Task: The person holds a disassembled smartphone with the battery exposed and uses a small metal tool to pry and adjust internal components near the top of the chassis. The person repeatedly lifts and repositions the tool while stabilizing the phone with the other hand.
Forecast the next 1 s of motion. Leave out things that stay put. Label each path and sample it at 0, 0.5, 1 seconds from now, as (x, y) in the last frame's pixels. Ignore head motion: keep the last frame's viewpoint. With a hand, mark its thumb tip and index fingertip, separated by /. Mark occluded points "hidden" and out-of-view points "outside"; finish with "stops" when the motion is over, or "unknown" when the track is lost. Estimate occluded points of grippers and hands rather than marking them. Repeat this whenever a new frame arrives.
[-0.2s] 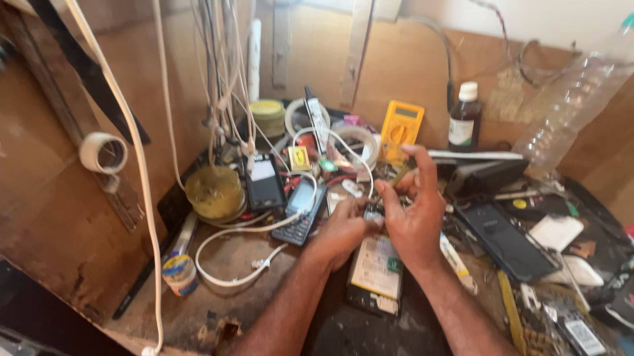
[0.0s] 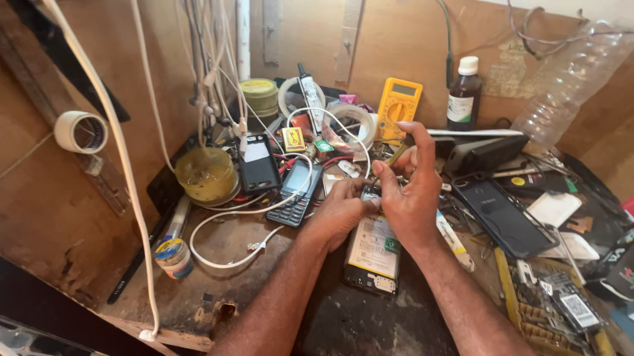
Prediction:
left hand: (379, 204)/(376, 185) (381, 207)/(386, 189) (383, 208)/(388, 197)
right hand: (378, 165)/(404, 125) (380, 170)/(406, 130) (379, 170)/(415, 140)

